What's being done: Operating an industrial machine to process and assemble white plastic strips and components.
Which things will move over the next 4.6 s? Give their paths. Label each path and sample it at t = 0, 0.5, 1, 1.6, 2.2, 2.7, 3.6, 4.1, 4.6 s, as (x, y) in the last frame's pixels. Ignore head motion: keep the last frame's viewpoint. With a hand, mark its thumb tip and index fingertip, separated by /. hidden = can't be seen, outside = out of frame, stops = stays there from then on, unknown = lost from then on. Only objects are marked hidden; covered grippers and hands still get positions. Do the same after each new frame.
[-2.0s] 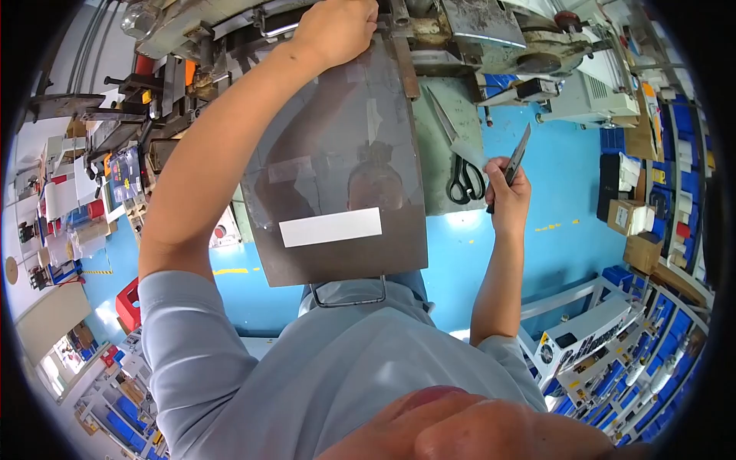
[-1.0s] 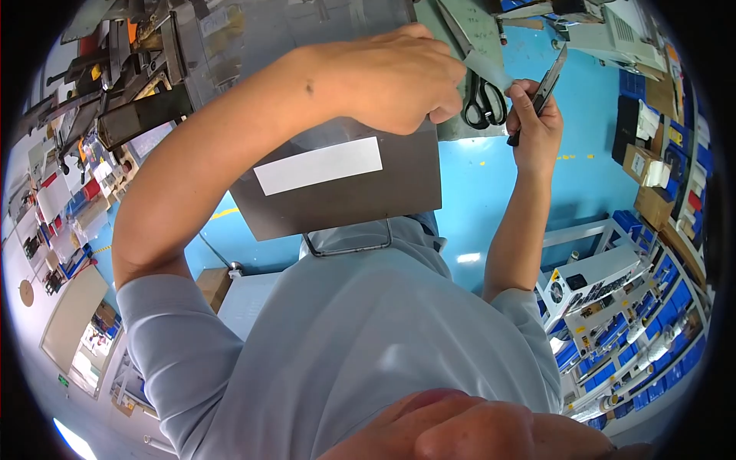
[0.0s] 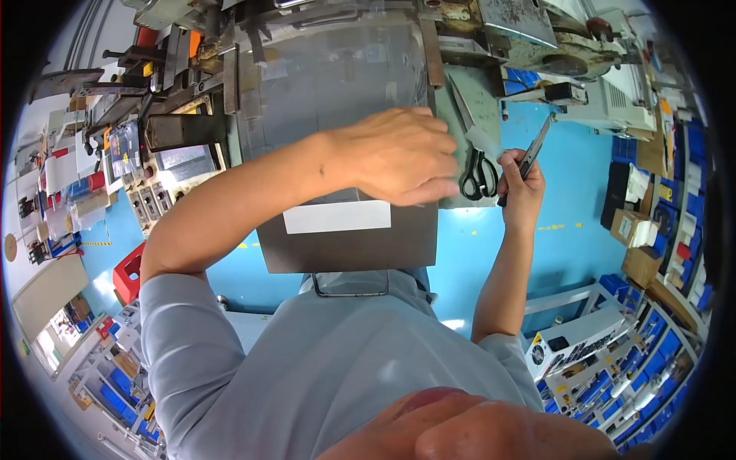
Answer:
clear plastic film sheet: (339, 103) (345, 126) (336, 123) (333, 121) (329, 117) (329, 116) (334, 110) stops
utility knife: (528, 159) (526, 134) (463, 26) outside (415, 7) (421, 23) (435, 41) (445, 54) (444, 60)
piece of clear tape: (483, 143) (479, 123) (415, 35) (395, 3) (382, 7) (378, 11) (398, 20) (395, 17) (391, 13)
left hand: (441, 194)/(425, 175) (396, 83)/(402, 79) (397, 100)/(381, 90) (398, 98)/(383, 89) (395, 97)/(385, 86) (391, 99)/(383, 89) (371, 18)/(360, 10) outside outside
right hand: (506, 154)/(506, 155) (504, 135)/(503, 134) (442, 43)/(446, 41) (410, 15)/(415, 11) (399, 31)/(397, 27) (414, 35)/(415, 30) (404, 39)/(411, 38) (404, 39)/(410, 39) (407, 46)/(406, 44)

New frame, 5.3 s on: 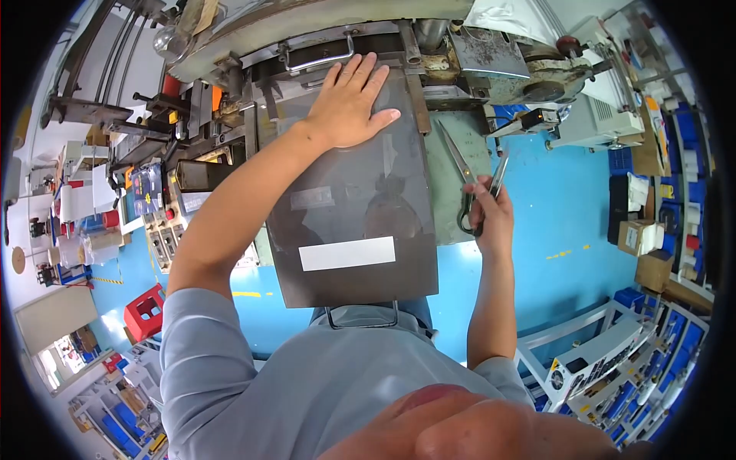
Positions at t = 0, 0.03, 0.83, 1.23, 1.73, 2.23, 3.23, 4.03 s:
dark metal plate with handle and white label: (343, 178) (343, 178) (343, 178) (346, 181) (354, 202) (351, 205) (359, 171) (364, 166)
clear plastic film sheet: (339, 161) (339, 161) (339, 161) (341, 150) (350, 170) (345, 173) (346, 122) (345, 116)
utility knife: (496, 184) (493, 186) (445, 210) hidden hidden hidden hidden hidden
long flat metal bar: (446, 92) (446, 92) (444, 93) (481, 146) (438, 241) (358, 129) (381, 97) (354, 93)
left hand: (393, 111)/(382, 66) (395, 113)/(384, 66) (343, 321)/(350, 327) (356, 304)/(378, 303) (375, 323)/(389, 321) (378, 334)/(379, 327) (376, 291)/(378, 286) (379, 299)/(380, 290)
right hand: (479, 184)/(478, 177) (474, 190)/(474, 183) (452, 87)/(448, 93) (493, 172)/(494, 159) (469, 229)/(461, 223) (375, 125)/(386, 105) (387, 106)/(398, 87) (356, 109)/(367, 85)

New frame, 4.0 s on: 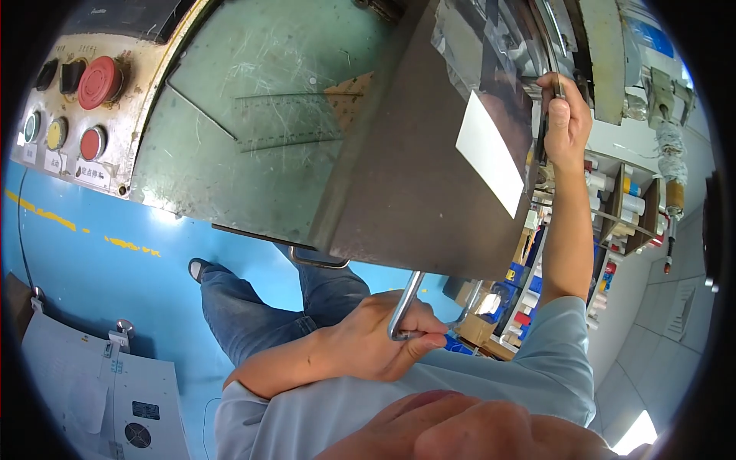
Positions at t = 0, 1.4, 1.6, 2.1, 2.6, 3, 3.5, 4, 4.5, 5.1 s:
dark metal plate with handle and white label: (449, 132) (456, 137) (451, 152) (459, 133) (465, 116) (467, 115) (463, 129) (480, 91) (505, 93) (505, 59)
clear plastic film sheet: (489, 69) (490, 81) (478, 90) (500, 75) (517, 68) (514, 57) (503, 64) (523, 50) (500, 35) (477, 21)
long flat metal bar: (555, 83) (542, 89) (537, 77) (548, 93) (549, 86) (548, 61) (542, 45) (546, 57) (551, 85) (534, 313)
left hand: (441, 346)/(435, 331) (431, 344)/(431, 329) (423, 360)/(430, 345) (439, 338)/(444, 326) (457, 310)/(453, 294) (452, 324)/(453, 308) (447, 344)/(441, 333) (478, 293)/(467, 276) (497, 211)/(481, 206) (496, 181)/(470, 176)
right hand: (552, 97)/(539, 80) (546, 94)/(537, 95) (546, 81)/(535, 86) (550, 99)/(546, 94) (548, 91)/(541, 86) (549, 67)/(537, 65) (541, 51)/(531, 45) (547, 67)/(537, 65) (553, 98)/(544, 102) (505, 312)/(509, 315)

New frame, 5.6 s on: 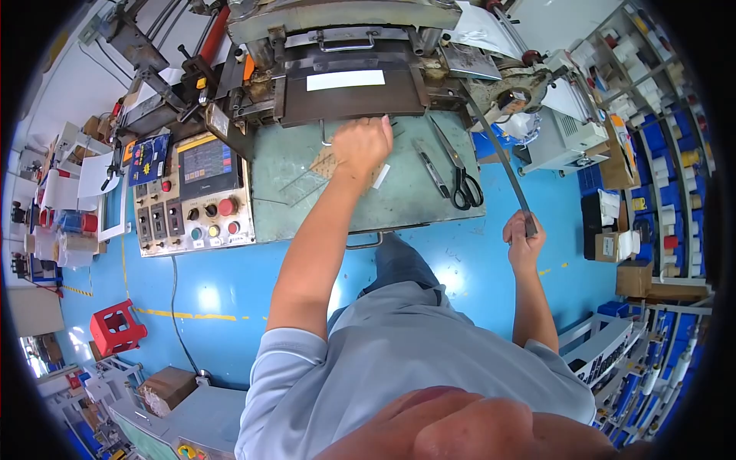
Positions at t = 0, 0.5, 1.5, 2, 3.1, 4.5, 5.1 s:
dark metal plate with handle and white label: (348, 78) (347, 69) (352, 60) (343, 62) stops
long flat metal bar: (501, 155) (487, 139) (472, 108) (443, 89) (455, 78) stops
left hand: (385, 121)/(374, 132) (381, 94)/(369, 107) (392, 91)/(379, 94) (397, 86)/(406, 105) (161, 82)/(160, 75) (139, 100)/(137, 91) (186, 198)/(177, 201)
right hand: (515, 224)/(510, 227) (501, 199)/(490, 208) (479, 137)/(463, 136) (444, 103)/(441, 110) (430, 241)/(430, 243) (436, 308)/(434, 307) (573, 192)/(568, 192)

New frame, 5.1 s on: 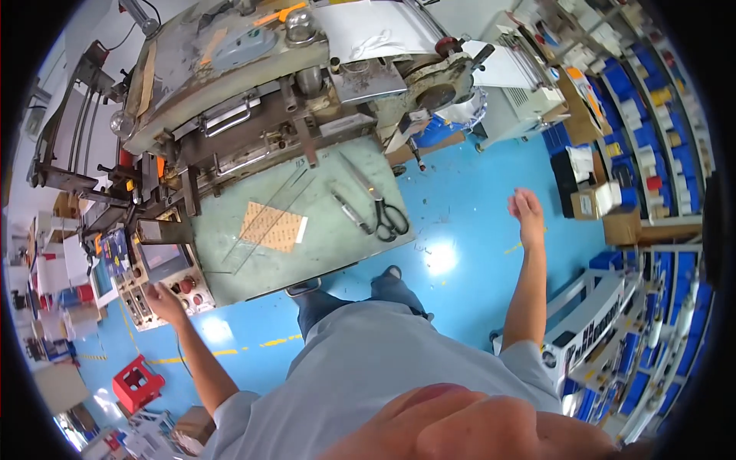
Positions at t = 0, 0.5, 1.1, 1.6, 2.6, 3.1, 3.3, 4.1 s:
bunch of white plastic strips: (374, 41) (374, 41) (374, 41) (382, 66) (389, 60) (385, 57) (382, 51) (380, 28)
left hand: (157, 281)/(151, 283) (208, 302)/(195, 311) (400, 104)/(396, 92) (371, 17)/(365, 13) (370, 14)/(365, 9) (359, 6)/(363, 13) (354, 6)/(360, 13) (386, 22)/(379, 30)
right hand: (517, 193)/(512, 191) (422, 85)/(416, 74) (393, 11)/(379, 5) (376, 3)/(373, 4) (378, 5)/(366, 5) (384, 3)/(374, 7) (394, 24)/(386, 29) (405, 14)/(389, 7)

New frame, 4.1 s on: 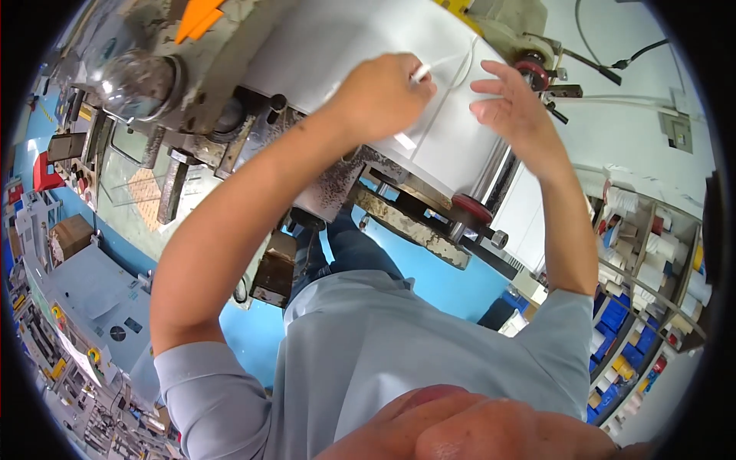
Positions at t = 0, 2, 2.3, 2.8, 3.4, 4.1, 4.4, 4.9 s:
bunch of white plastic strips: (423, 83) (386, 112) (375, 110) (365, 106) (357, 106) (304, 169) (298, 173) (275, 222)
left hand: (431, 88)/(416, 85) (105, 183)/(98, 183) stops
right hand: (473, 108)/(477, 68) (411, 147)/(410, 133) (398, 140)/(398, 127) (389, 134)/(389, 122) (380, 130)/(380, 120) (311, 171)/(307, 163) (283, 207)/(280, 201) (274, 258)/(272, 247)

